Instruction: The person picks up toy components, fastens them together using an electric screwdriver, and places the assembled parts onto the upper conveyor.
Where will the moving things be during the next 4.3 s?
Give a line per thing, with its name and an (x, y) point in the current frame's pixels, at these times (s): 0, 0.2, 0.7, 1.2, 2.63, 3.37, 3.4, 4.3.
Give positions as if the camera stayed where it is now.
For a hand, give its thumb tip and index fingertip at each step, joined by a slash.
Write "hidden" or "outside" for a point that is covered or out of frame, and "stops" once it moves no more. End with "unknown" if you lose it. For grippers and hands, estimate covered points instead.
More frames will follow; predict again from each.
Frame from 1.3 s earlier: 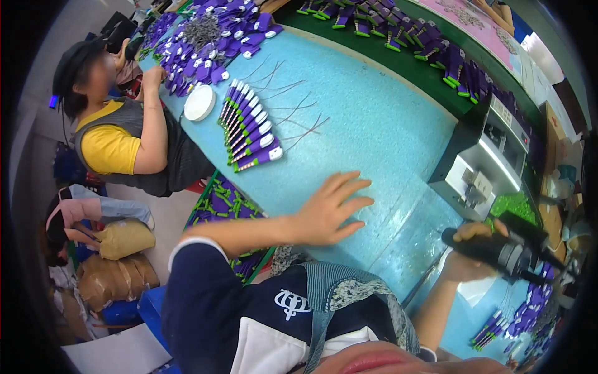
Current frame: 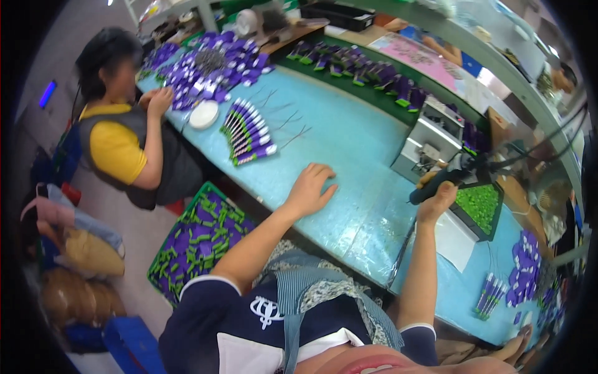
right hand: (451, 186)/(441, 165) (450, 181)/(440, 160) (448, 187)/(439, 164) (440, 189)/(433, 163) stops

